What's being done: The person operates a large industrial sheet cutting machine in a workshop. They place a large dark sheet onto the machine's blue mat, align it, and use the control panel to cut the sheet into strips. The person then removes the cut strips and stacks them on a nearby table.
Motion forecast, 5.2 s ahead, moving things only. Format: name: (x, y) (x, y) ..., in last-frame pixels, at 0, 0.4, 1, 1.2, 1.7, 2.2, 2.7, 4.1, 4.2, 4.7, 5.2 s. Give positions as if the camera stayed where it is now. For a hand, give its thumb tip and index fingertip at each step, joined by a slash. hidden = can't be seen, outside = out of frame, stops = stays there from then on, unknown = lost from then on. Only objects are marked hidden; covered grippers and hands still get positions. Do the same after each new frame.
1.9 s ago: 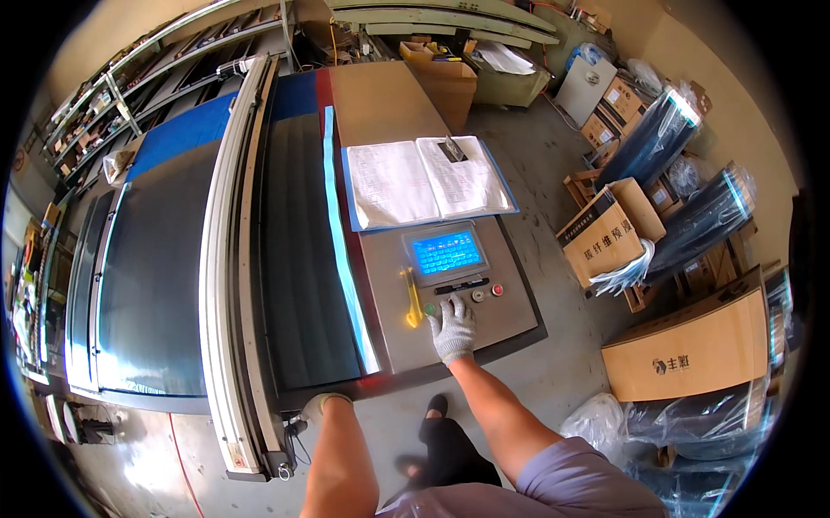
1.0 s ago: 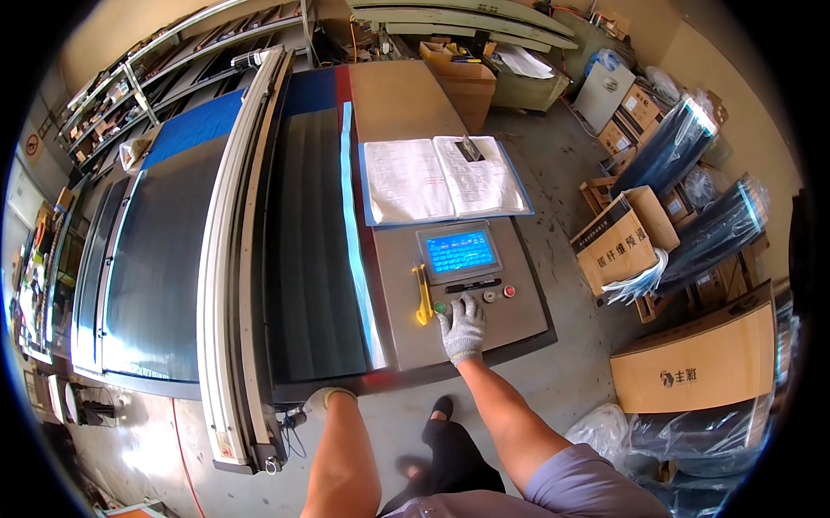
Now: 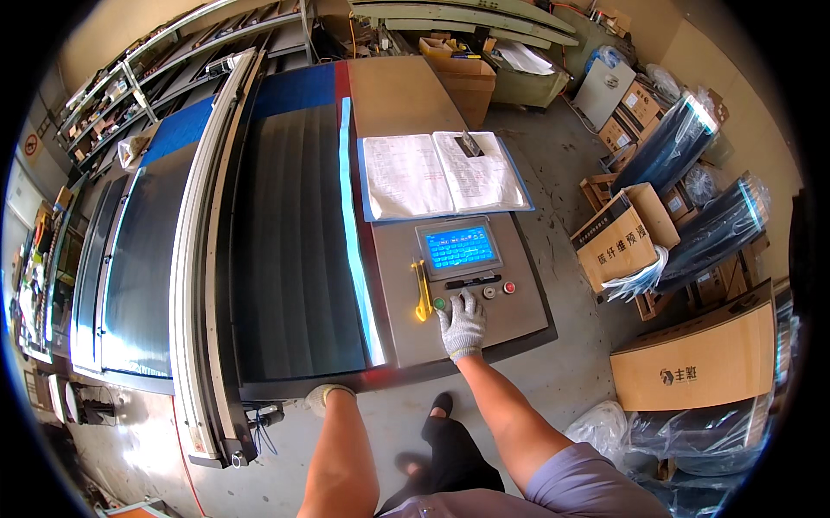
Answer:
light blue offcut strip: (350, 233) (350, 233) (350, 233) (350, 233) (350, 233) (350, 233) (350, 233) (350, 233) (350, 233) (355, 267) (416, 318)
left hand: (308, 390)/(316, 397) (310, 394)/(324, 395) (313, 402)/(326, 401) (314, 398)/(324, 403) (315, 396)/(322, 404) (315, 401)/(326, 404) (314, 398)/(324, 404) (373, 400)/(356, 388) (390, 375)/(370, 351) (397, 399)/(391, 400) (448, 471)/(440, 466)

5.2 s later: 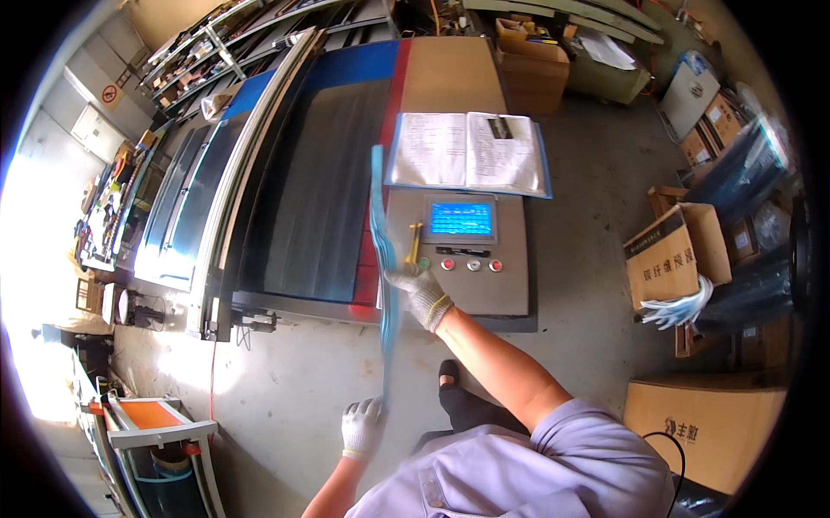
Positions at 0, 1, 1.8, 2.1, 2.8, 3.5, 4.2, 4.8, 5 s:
light blue offcut strip: (388, 265) (726, 269) (716, 233) (710, 241) hidden hidden hidden hidden hidden
black marker pen: (462, 251) (462, 251) (462, 251) (462, 251) (462, 251) (462, 251) (456, 250) (352, 279) (335, 263)
left hand: (385, 412)/(381, 405) (472, 404)/(467, 400) (513, 389)/(510, 391) (520, 410)/(506, 413) (480, 496)/(478, 504) (371, 470)/(379, 482) (321, 334)/(319, 348) (347, 295)/(354, 282) (337, 300)/(341, 300)
right hand: (388, 271)/(386, 268) (735, 282)/(730, 281) (723, 232)/(721, 234) (721, 236)/(722, 237) (542, 327)/(540, 325) (413, 283)/(422, 275) (471, 255)/(472, 247) (360, 288)/(360, 286) (345, 274)/(340, 277)

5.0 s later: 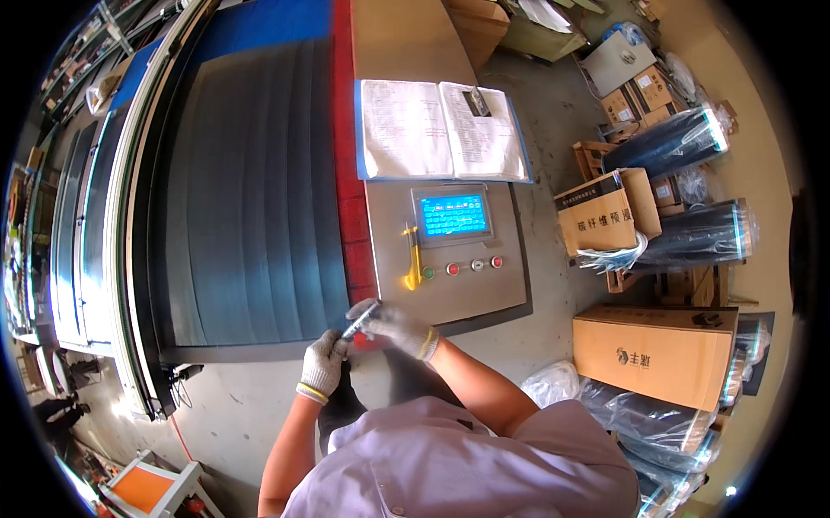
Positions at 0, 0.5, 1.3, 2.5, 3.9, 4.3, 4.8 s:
black marker pen: (362, 320) (331, 313) (318, 326) (387, 71) (360, 40) (380, 128) (407, 253)
left hand: (344, 341)/(344, 337) (335, 371)/(327, 369) (340, 366)/(330, 361) (338, 250)/(330, 240) (341, 244)/(335, 229) (340, 224)/(332, 214) (366, 286)/(355, 273)
right hand: (362, 320)/(353, 322) (330, 313)/(328, 307) (318, 326)/(318, 319) (381, 75)/(381, 70) (352, 39)/(350, 46) (371, 131)/(369, 138) (396, 251)/(390, 240)

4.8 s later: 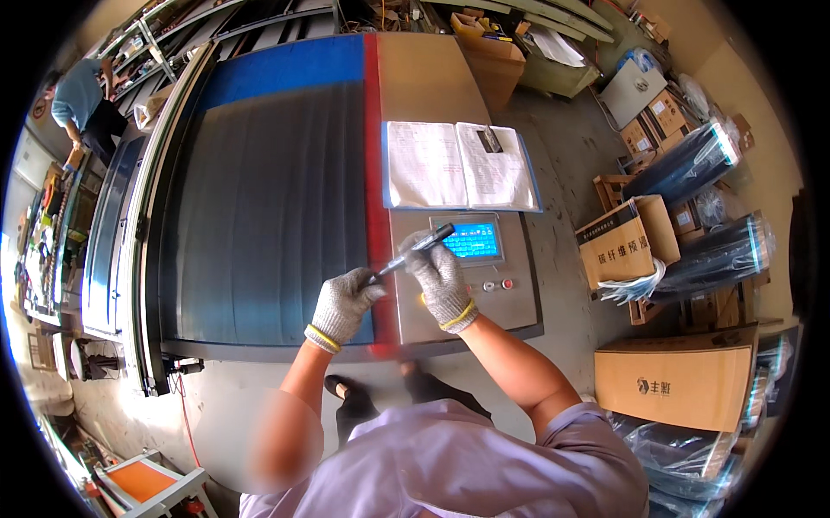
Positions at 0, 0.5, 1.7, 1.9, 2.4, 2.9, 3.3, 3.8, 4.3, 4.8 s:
black marker pen: (412, 253) (479, 284) hidden hidden hidden hidden hidden (474, 277) stops
yellow utility knife: (428, 277) (428, 277) (344, 357) (320, 370) (304, 356) (287, 354) (305, 355) (269, 310) (288, 256) (332, 228)
long dark cut strip: hidden hidden hidden hidden hidden hidden hidden (278, 246) (321, 203) (352, 249)
bunch of long dark cut strips: hidden hidden (372, 203) (369, 194) (376, 183) stops
left hand: (383, 288)/(375, 280) (417, 294)/(405, 283) (345, 367)/(344, 357) (321, 375)/(320, 368) (304, 365)/(305, 358) (293, 356)/(296, 356) (304, 362)/(309, 357) (289, 318)/(280, 323) (296, 258)/(303, 258) (313, 206)/(335, 197)
right hand: (405, 254)/(402, 246) (457, 289)/(458, 283) (344, 315)/(318, 314) (345, 296)/(315, 295) (298, 318)/(278, 317) (293, 313)/(276, 313) (300, 319)/(283, 318) (314, 306)/(297, 276) (329, 293)/(346, 285) (378, 449)/(397, 426)

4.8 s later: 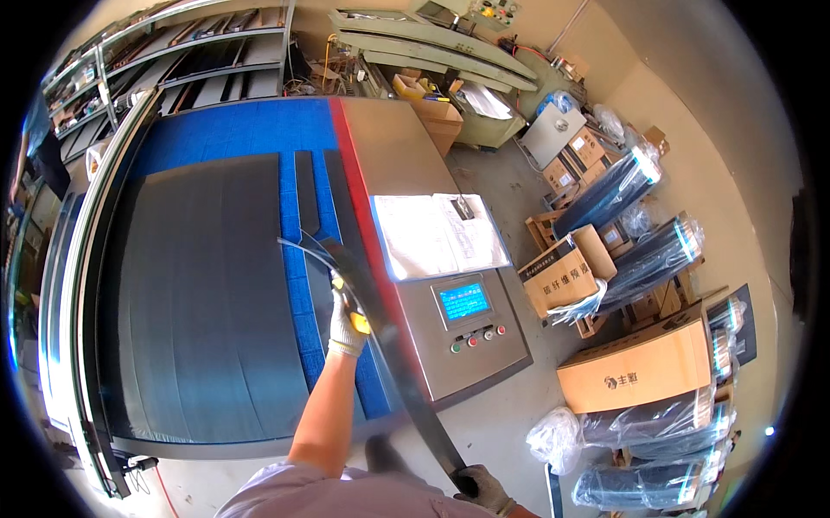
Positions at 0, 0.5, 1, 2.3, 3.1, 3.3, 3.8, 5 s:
yellow utility knife: (350, 306) (401, 235) (350, 351) hidden hidden (388, 175) (335, 379) (430, 312)
long dark cut strip: (376, 324) (423, 265) (400, 271) (435, 258) (435, 258) (435, 258) (435, 258) (506, 304)
bunch of long dark cut strips: (351, 246) (351, 246) (351, 246) (191, 272) (385, 235) (413, 206) (402, 262) hidden
left hand: (332, 285)/(353, 274) (384, 196)/(406, 193) (351, 362)/(346, 358) (301, 276)/(292, 251) outside (387, 107)/(387, 145) (339, 390)/(333, 368) (398, 265)/(419, 252)
right hand: (451, 495)/(460, 470) (469, 442)/(482, 420) (427, 381)/(438, 360) (261, 403)/(256, 316) (471, 417)/(506, 396) (453, 384)/(486, 365) (422, 367)/(453, 356) (488, 407)/(494, 384)

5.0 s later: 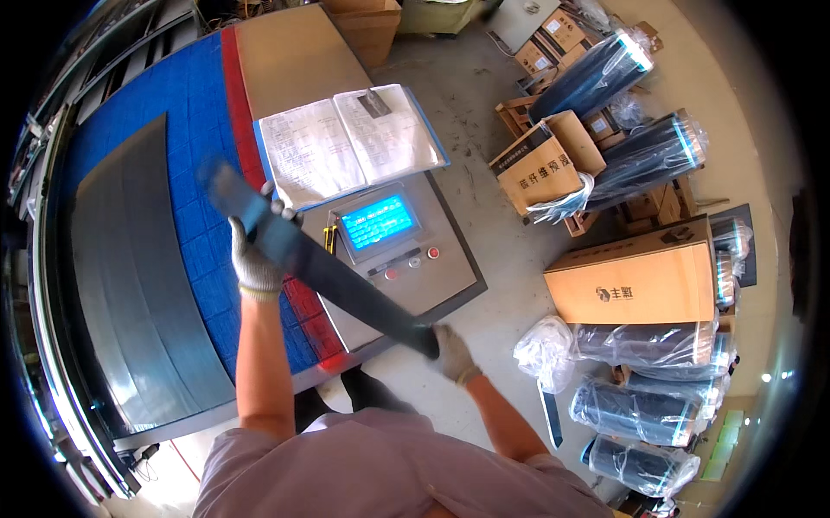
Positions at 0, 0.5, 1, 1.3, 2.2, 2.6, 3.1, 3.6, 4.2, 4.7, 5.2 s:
long dark cut strip: (324, 272) (226, 394) outside outside hidden hidden hidden hidden hidden hidden hidden
left hand: (229, 221)/(268, 190) (252, 365)/(251, 341) outside/(241, 516) outside unknown
right hand: (425, 353)/(432, 324) (422, 298)/(417, 270) (350, 359)/(339, 343) (293, 458)/(271, 455) outside outside outside/(163, 517) (162, 514)/(156, 504) (75, 449)/(74, 445) (71, 411)/(68, 405) (69, 415)/(67, 408)

